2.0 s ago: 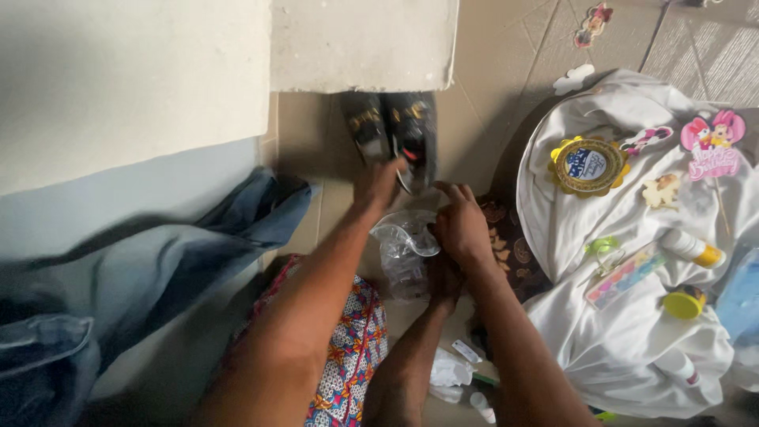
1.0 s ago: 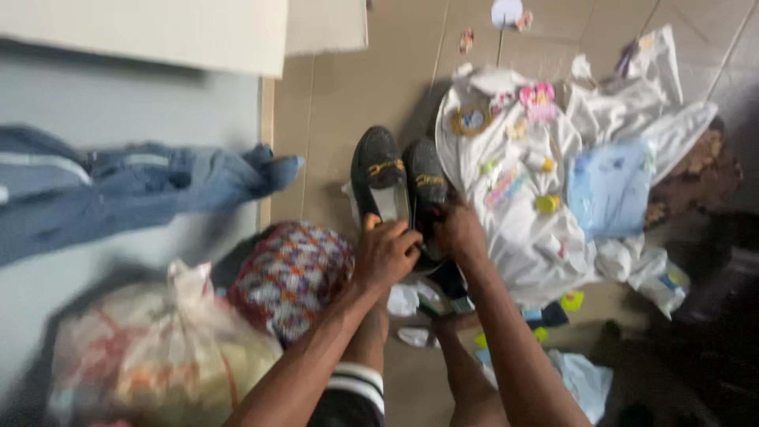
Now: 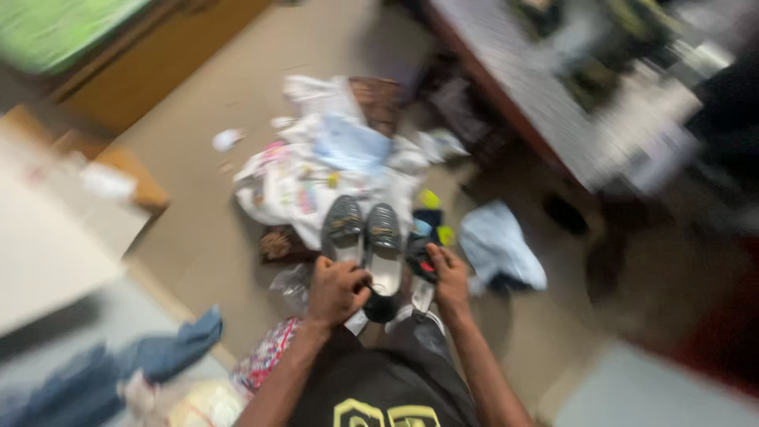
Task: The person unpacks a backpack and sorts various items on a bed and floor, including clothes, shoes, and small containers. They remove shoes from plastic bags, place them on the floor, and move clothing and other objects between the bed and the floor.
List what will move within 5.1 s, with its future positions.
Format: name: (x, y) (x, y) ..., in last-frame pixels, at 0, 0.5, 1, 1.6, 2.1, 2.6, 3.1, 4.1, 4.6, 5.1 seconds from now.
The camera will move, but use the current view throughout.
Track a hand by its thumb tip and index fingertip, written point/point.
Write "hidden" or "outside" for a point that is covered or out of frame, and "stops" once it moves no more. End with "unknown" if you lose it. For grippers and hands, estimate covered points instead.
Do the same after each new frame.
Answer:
black loafer with gold buckle: (343, 234) (441, 262) (537, 315) (611, 359) (603, 354) (615, 362) (571, 351) (662, 379) (743, 361) (720, 338)
black loafer with gold buckle: (382, 251) (448, 309) (539, 365) (598, 402) (588, 399) (562, 390) (734, 382) (741, 239) (743, 204) (743, 204)
small black, white and red sock bundle: (422, 255) (430, 339) (519, 384) outside outside outside outside outside outside hidden
small black, white and red sock bundle: hidden hidden (556, 383) outside outside (594, 346) stops
left hand: (370, 286)/(369, 279) (418, 323)/(418, 318) (504, 372)/(510, 371) (569, 405)/(572, 406) (565, 398)/(564, 396) (572, 394)/(580, 389) (546, 373)/(555, 367) (649, 413)/(653, 407) (744, 370)/(743, 359) (701, 337)/(694, 323)
right hand: (433, 248)/(424, 243) (451, 362)/(459, 332) (557, 417)/(553, 414) outside/(561, 421) outside (527, 411)/(536, 396) (683, 400)/(724, 396) (635, 396)/(604, 374) (706, 377)/(679, 348) (743, 367)/(711, 351)

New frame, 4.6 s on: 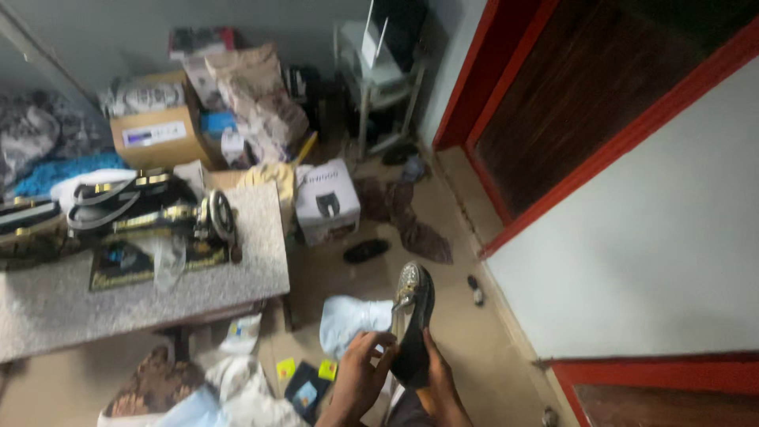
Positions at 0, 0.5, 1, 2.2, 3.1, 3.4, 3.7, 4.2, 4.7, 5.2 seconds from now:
black loafer with gold buckle: (412, 320) (435, 275) (467, 188) hidden hidden hidden hidden hidden hidden hidden
left hand: (395, 351)/(392, 341) (426, 291)/(421, 282) (483, 223)/(474, 225) (455, 395)/(449, 396) outside outside outside outside outside outside
right hand: (429, 336)/(405, 338) (456, 276)/(445, 282) (469, 204)/(465, 212) (434, 369)/(429, 372) outside outside outside outside outside outside

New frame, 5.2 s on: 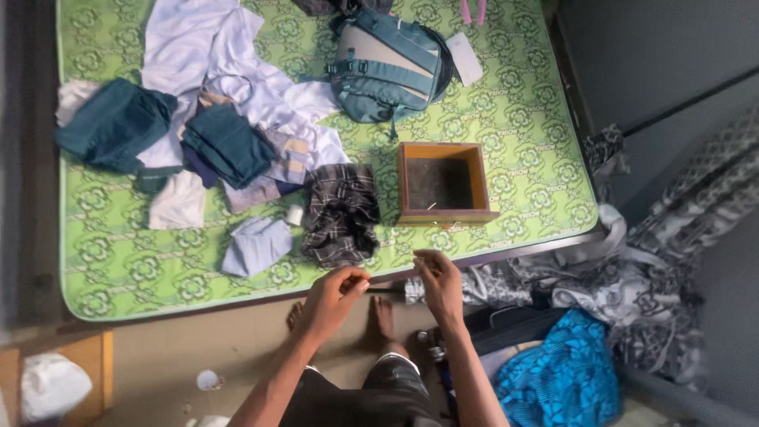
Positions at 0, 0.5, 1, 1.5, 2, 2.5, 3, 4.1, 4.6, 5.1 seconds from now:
wooden drawer: (442, 184) (442, 184) (444, 185) (363, 276) (225, 372) (169, 402) outside outside outside outside
left hand: (367, 283)/(367, 277) (417, 257)/(416, 253) (410, 282)/(409, 279) (322, 316)/(307, 329) outside outside outside outside outside (170, 353)/(175, 348)
right hand: (418, 263)/(419, 256) (435, 223)/(432, 197) (436, 222)/(432, 216) (360, 314)/(358, 300) (251, 406)/(247, 406) (205, 390)/(204, 386) (159, 419)/outside (209, 420)/(210, 410) outside (237, 277)/(243, 253)

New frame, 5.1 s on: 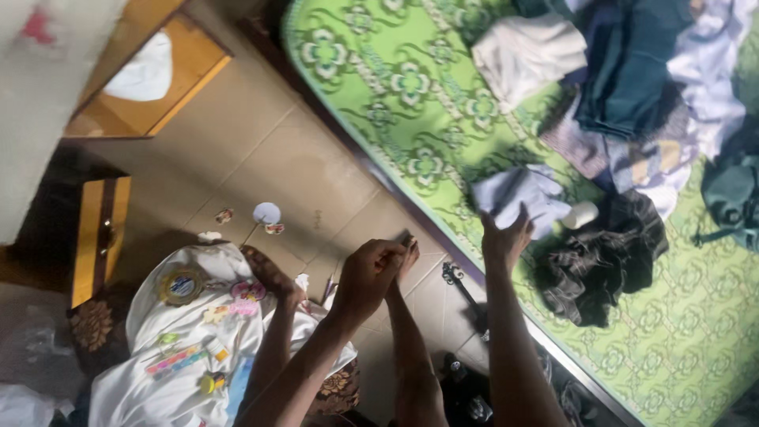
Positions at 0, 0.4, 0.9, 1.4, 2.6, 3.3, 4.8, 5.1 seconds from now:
small light blue cloth: (522, 198) (423, 226) (332, 318) (198, 288) (216, 234) stops
black plaid shorts: (602, 259) (602, 259) (602, 259) (602, 259) (508, 275) (335, 337) (232, 160) (245, 168)
small white container: (580, 215) (580, 215) (580, 215) (580, 215) (580, 215) (465, 125) (339, 267) (394, 307)
left hand: (397, 258)/(398, 251) (438, 249)/(421, 233) (319, 315)/(311, 311) (134, 295)/(144, 296) (516, 277)/(498, 262) (349, 344)/(325, 320) (280, 262)/(265, 242) (406, 323)/(402, 307)
right hand: (479, 215)/(518, 203) (444, 251)/(437, 238) (397, 330)/(389, 315) (327, 344)/(324, 327) (496, 313)/(486, 305) (472, 153)/(495, 110) (325, 314)/(345, 271) (421, 321)/(422, 297)

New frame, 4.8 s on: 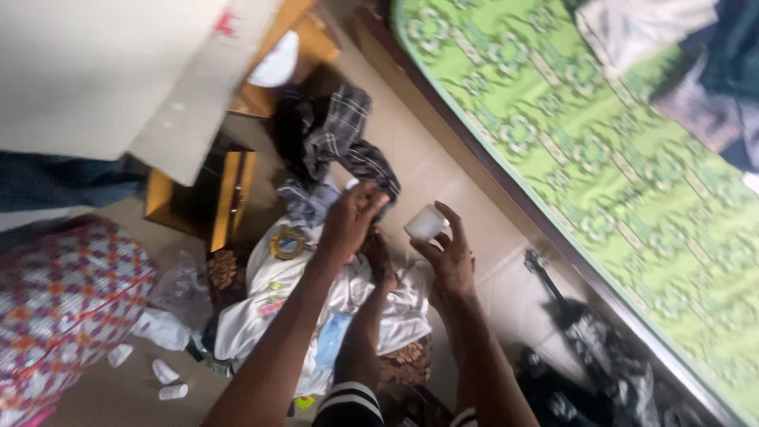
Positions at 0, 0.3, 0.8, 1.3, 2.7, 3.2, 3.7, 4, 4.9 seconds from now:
black plaid shorts: (332, 136) (365, 159) stops
small white container: (426, 224) (480, 272) (576, 317) (481, 342) hidden hidden (498, 406) stops
folded white cloth: (640, 28) (640, 28) (640, 28) (640, 28) (633, 29) (545, 220) (494, 325) (504, 398) outside
left hand: (382, 200)/(368, 187) (491, 271)/(487, 259) (622, 328)/(615, 316) (585, 367)/(586, 357) (616, 35)/outside (539, 202)/(535, 202) (570, 349)/(567, 331) (554, 412)/(551, 392) (560, 319)/(559, 303)
right hand: (419, 246)/(437, 214) (506, 271)/(508, 251) (630, 350)/(629, 339) (530, 379)/(514, 367) (626, 148)/(617, 144) (588, 214)/(562, 211) (524, 353)/(511, 339) outside (485, 287)/(484, 280)

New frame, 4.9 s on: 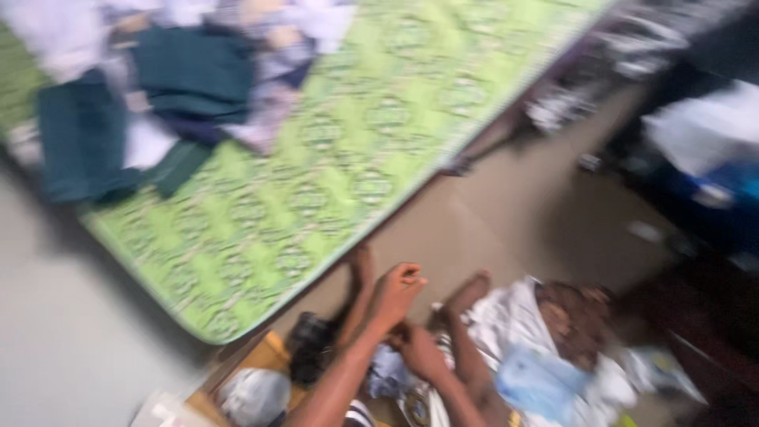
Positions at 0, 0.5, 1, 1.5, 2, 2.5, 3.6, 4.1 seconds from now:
folded teal trousers: (192, 71) (192, 71) (205, 77) (288, 154) (363, 276) (448, 357) (542, 330) (542, 330)
left hand: (419, 280)/(413, 267) (269, 193)/(266, 186) (243, 101)/(226, 64) (250, 161)/(254, 153) (319, 281)/(310, 267) (442, 287)/(447, 274) (421, 296)/(422, 289) (353, 270)/(359, 267)
right hand: (388, 338)/(390, 328) (286, 186)/(288, 177) (320, 241)/(324, 232) (312, 173)/(308, 168) (381, 273)/(378, 259) (492, 367)/(482, 359) (428, 292)/(428, 280) (361, 274)/(364, 264)

